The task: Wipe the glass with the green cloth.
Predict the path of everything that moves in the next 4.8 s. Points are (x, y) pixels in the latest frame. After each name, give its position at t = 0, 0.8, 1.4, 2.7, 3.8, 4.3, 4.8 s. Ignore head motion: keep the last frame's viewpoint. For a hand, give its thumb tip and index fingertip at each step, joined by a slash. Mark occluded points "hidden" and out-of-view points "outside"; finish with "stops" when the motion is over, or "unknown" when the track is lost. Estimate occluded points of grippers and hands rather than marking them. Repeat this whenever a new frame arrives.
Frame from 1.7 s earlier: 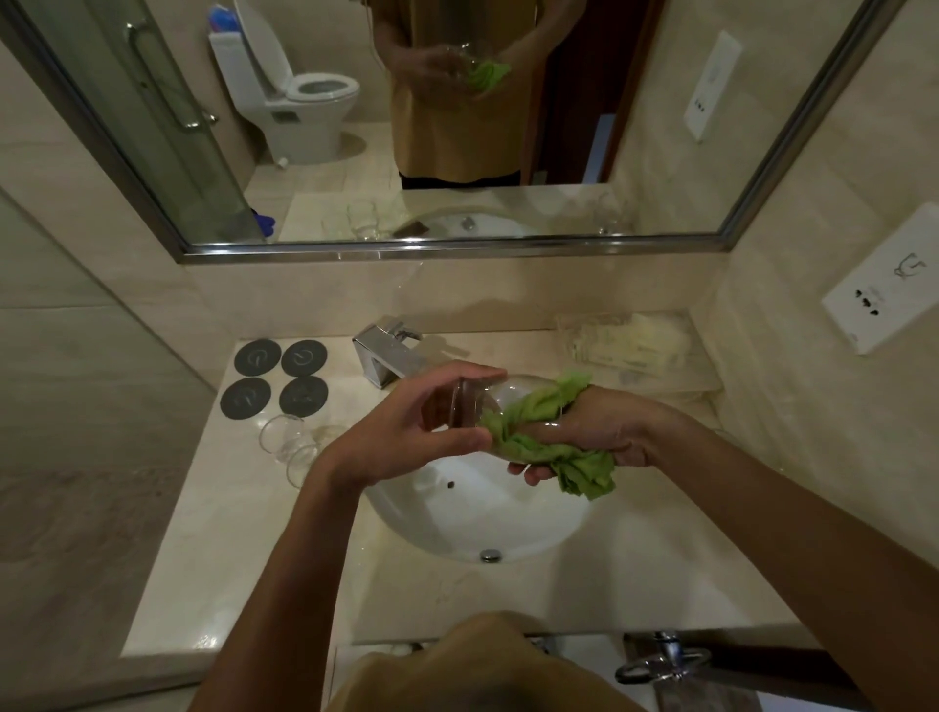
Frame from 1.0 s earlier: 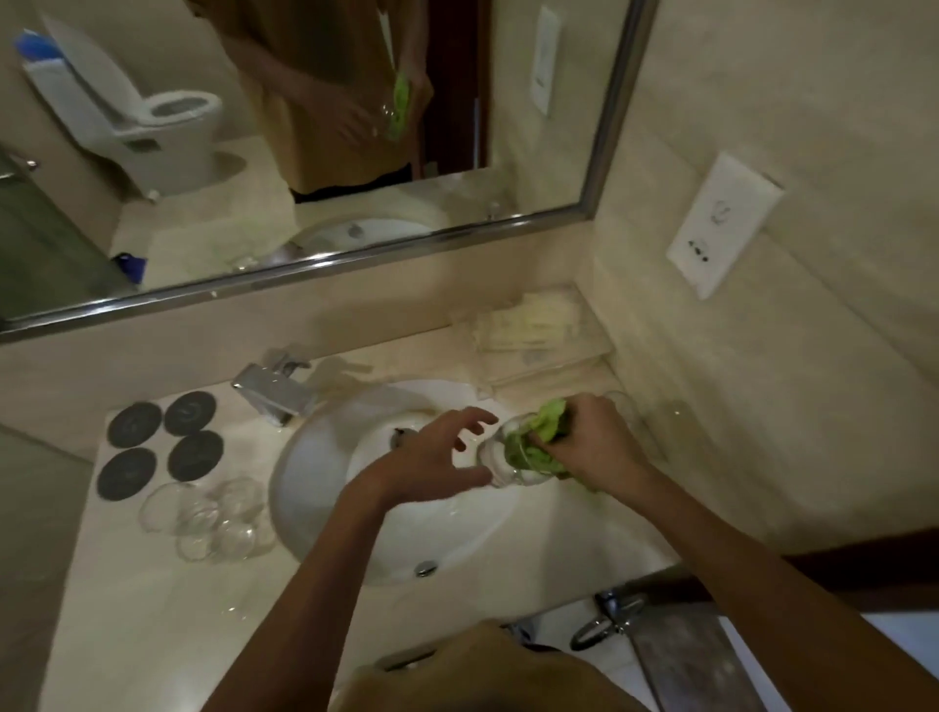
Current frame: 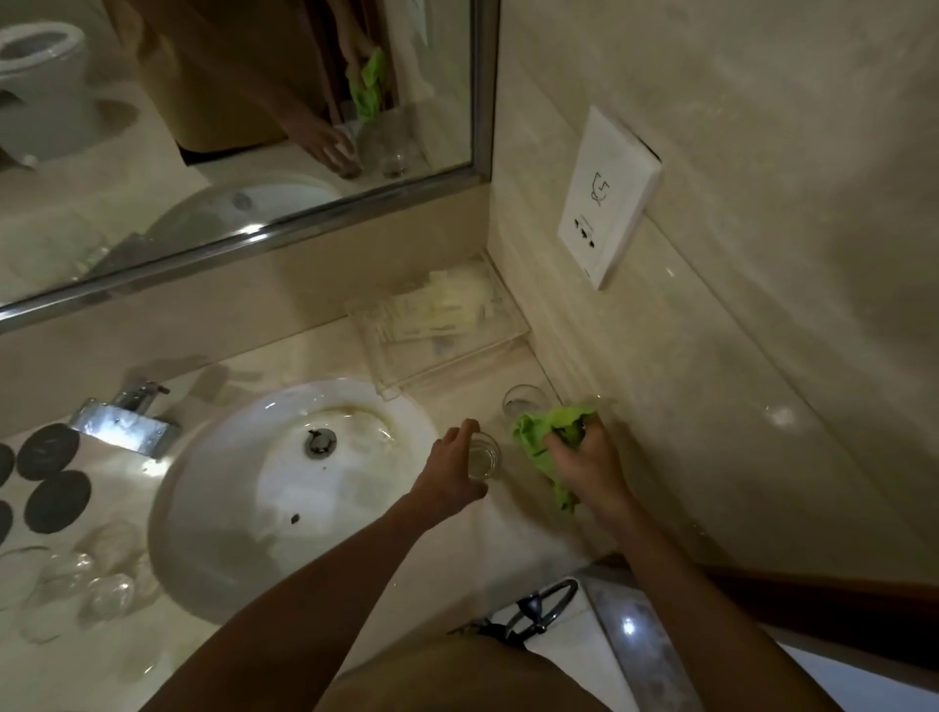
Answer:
green cloth: (549, 443) (404, 458) (155, 554) (264, 525) (173, 564) (157, 568) (162, 540)
clear drinking glass: (480, 457) (461, 467) (446, 476) stops
clear drinking glass: (76, 605) (76, 605) hidden (191, 523) (161, 521) (125, 525) (126, 508)
left hand: (488, 495)/(479, 435) (366, 484)/(352, 448) (120, 604)/(75, 570) (155, 515)/(195, 532) (127, 502)/(148, 509) (108, 502)/(137, 506) (101, 489)/(112, 496)
right hand: (546, 434)/(557, 424) (392, 404)/(399, 433) (134, 515)/(164, 531) (254, 470)/(273, 500) (193, 516)/(171, 516) (128, 540)/(162, 512) (158, 583)/(149, 471)

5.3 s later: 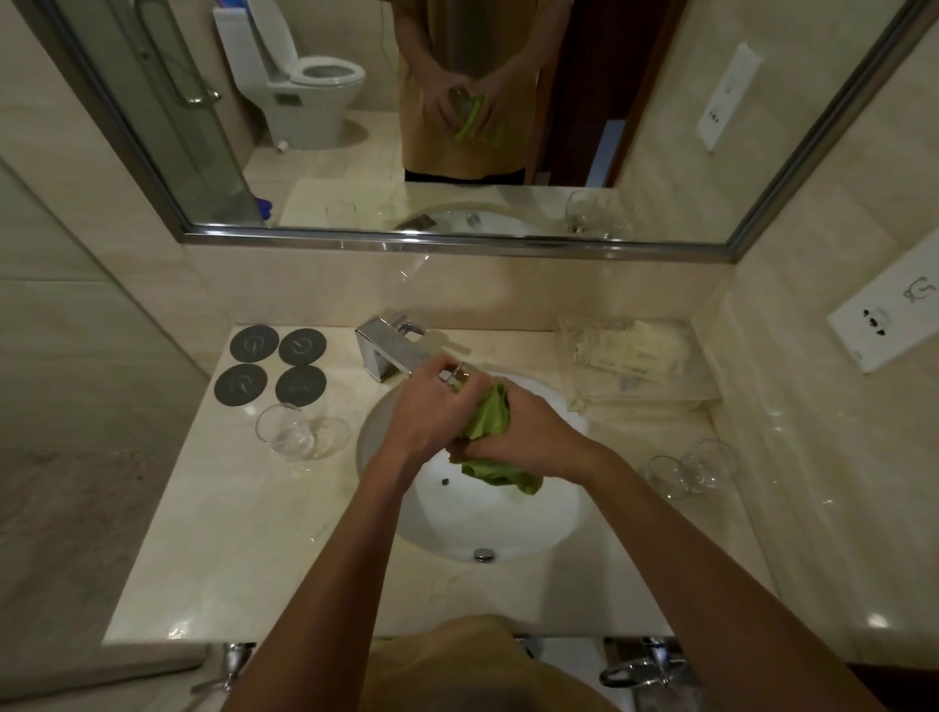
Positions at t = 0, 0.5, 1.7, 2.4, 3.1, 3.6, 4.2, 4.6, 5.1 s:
green cloth: (493, 433) (474, 427) (503, 397) (523, 448) (506, 452) (520, 434) (529, 405) stops
clear drinking glass: (464, 389) (463, 388) (480, 376) (483, 381) (480, 377) (521, 380) (506, 390) stops
left hand: (482, 372)/(472, 378) (473, 364)/(461, 375) (486, 344)/(484, 355) (508, 363)/(489, 358) (497, 361)/(488, 358) (490, 376)/(498, 395) (482, 360)/(521, 377) (494, 352)/(534, 391) (507, 344)/(518, 379)
right hand: (448, 452)/(465, 399) (454, 452)/(488, 381) (490, 420)/(515, 361) (473, 451)/(487, 393) (457, 450)/(468, 390) (483, 426)/(508, 378) (484, 433)/(520, 358) (478, 431)/(521, 351) (478, 436)/(520, 347)

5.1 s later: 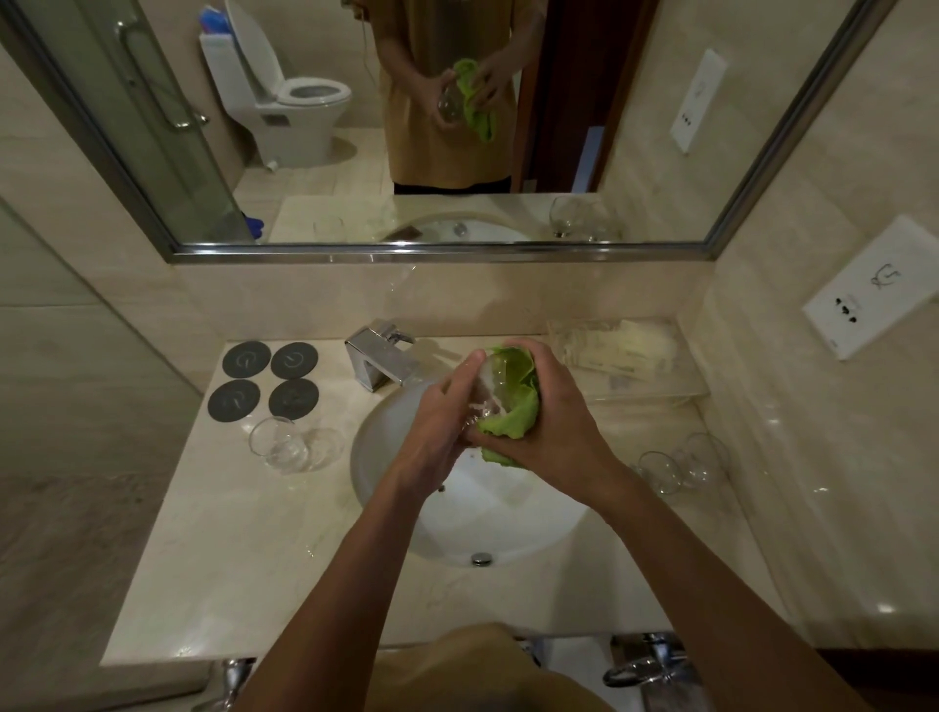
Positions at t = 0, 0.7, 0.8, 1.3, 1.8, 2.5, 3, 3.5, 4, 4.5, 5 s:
green cloth: (511, 401) (511, 396) (516, 400) (508, 398) (503, 395) (484, 380) (500, 384) (510, 420) (525, 426) (537, 436) (534, 422)
clear drinking glass: (493, 388) (479, 382) (476, 385) (477, 392) (478, 394) (469, 388) (476, 397) (476, 386) (482, 394) (478, 394) (491, 396)
left hand: (487, 345)/(501, 380) (456, 339)/(453, 364) (455, 341)/(450, 369) (473, 352)/(459, 378) (467, 356)/(460, 379) (445, 353)/(444, 377) (447, 370)/(455, 384) (454, 360)/(466, 377) (458, 354)/(469, 371) (451, 357)/(457, 378) (475, 349)/(474, 373)
right hand: (462, 436)/(500, 348) (473, 429)/(509, 347) (478, 418)/(507, 352) (502, 353)/(503, 371) (490, 397)/(488, 365) (494, 336)/(488, 378) (518, 354)/(500, 367) (512, 380)/(509, 384) (555, 375)/(544, 405) (525, 409)/(507, 398) (512, 386)/(548, 389)

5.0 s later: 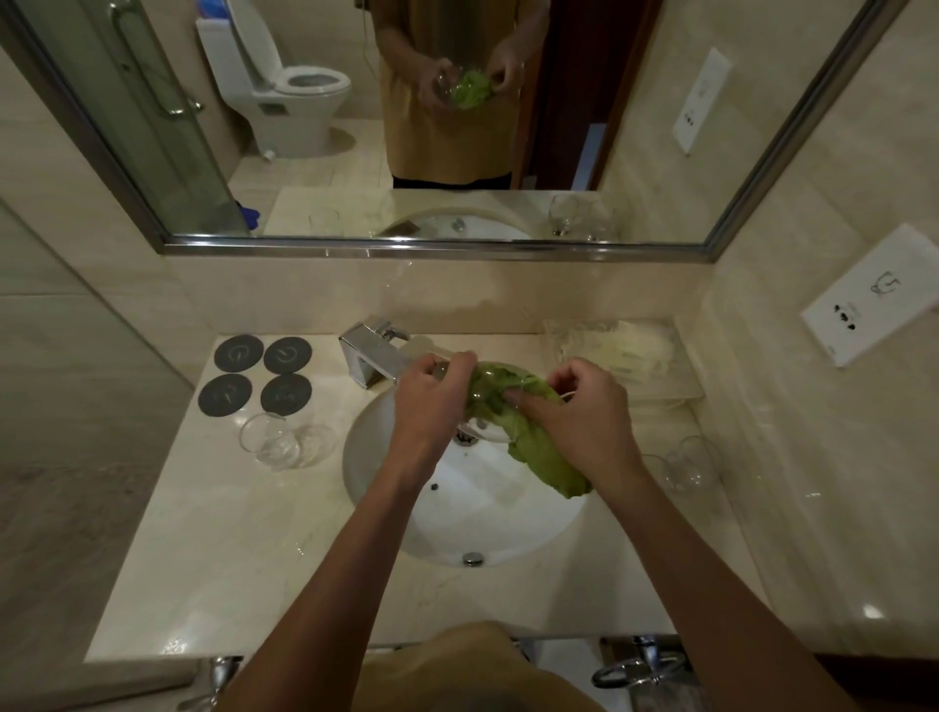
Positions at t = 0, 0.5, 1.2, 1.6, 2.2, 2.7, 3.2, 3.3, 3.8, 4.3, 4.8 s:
green cloth: (528, 426) (503, 414) (512, 464) (512, 471) (498, 425) (517, 459) (496, 421) (494, 418) (530, 399) (509, 404) (598, 485)
clear drinking glass: (486, 398) (487, 408) (493, 416) (487, 406) (491, 420) (492, 411) (490, 424) (490, 420) (493, 361) (503, 406) (550, 443)
left hand: (470, 350)/(469, 375) (468, 363)/(464, 382) (479, 368)/(470, 390) (465, 368)/(470, 372) (472, 374)/(477, 404) (478, 372)/(477, 385) (484, 370)/(486, 408) (487, 365)/(488, 416) (487, 327)/(501, 340) (496, 357)/(495, 399) (549, 398)/(549, 432)
right hand: (507, 388)/(544, 392) (481, 391)/(531, 330) (466, 415)/(471, 460) (458, 448)/(452, 468) (492, 403)/(499, 398) (489, 417)/(494, 437) (509, 394)/(503, 367) (507, 393)/(498, 363) (499, 351)/(514, 345) (520, 370)/(512, 347) (568, 428)/(565, 444)

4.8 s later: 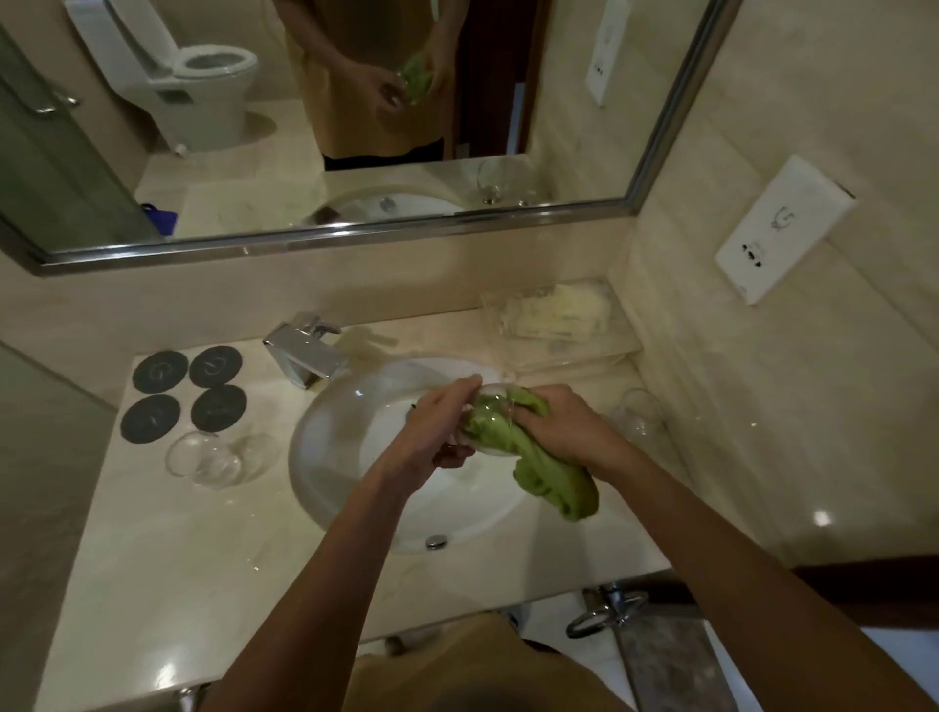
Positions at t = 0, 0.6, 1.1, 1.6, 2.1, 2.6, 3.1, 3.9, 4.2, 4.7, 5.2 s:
green cloth: (537, 455) (674, 526) (679, 523) (636, 427) (406, 415) (266, 415) (345, 380) (428, 427) (395, 444) (388, 454) (377, 459)
clear drinking glass: (490, 420) (632, 485) (644, 492) (654, 494) stops
clear drinking glass: (204, 460) (204, 460) (204, 460) (204, 460) (204, 460) (204, 460) (240, 439) (377, 410) (357, 395) (358, 407) (342, 389)
left hand: (479, 376)/(483, 410) (646, 473)/(629, 473) (639, 486)/(628, 482) (572, 438)/(576, 446) (352, 433)/(360, 437) (247, 462)/(210, 423) (271, 428)/(238, 421) (357, 383)/(353, 394) (360, 368)/(370, 384) (349, 366)/(369, 381) (334, 361)/(349, 382)
right hand: (502, 403)/(502, 419) (656, 484)/(657, 491) (666, 487)/(673, 495) (624, 370)/(629, 394) (406, 328)/(424, 352) (294, 386)/(285, 389) (358, 352)/(347, 355) (443, 363)/(442, 390) (407, 359)/(407, 363) (352, 456)/(368, 363) (330, 437)/(358, 384)

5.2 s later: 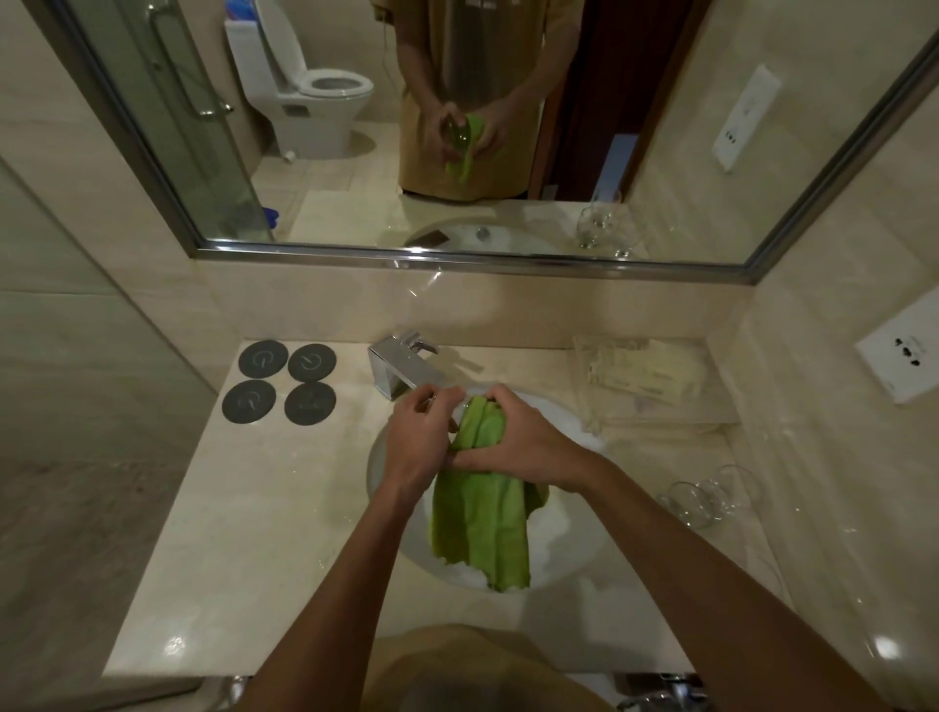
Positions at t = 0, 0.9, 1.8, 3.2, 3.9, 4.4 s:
green cloth: (484, 492) (493, 497) (471, 429) (496, 471) (466, 405) (460, 457)
clear drinking glass: (459, 414) (456, 391) (445, 380) (445, 371) (443, 360) (426, 356)
left hand: (459, 386)/(462, 408) (460, 368)/(463, 374) (420, 338)/(443, 353) (460, 346)/(464, 355) (418, 317)/(433, 331) (449, 331)/(443, 337)
right hand: (445, 461)/(471, 411) (454, 435)/(456, 393) (444, 424)/(478, 330) (449, 429)/(436, 368) (444, 408)/(493, 309) (427, 419)/(465, 288)

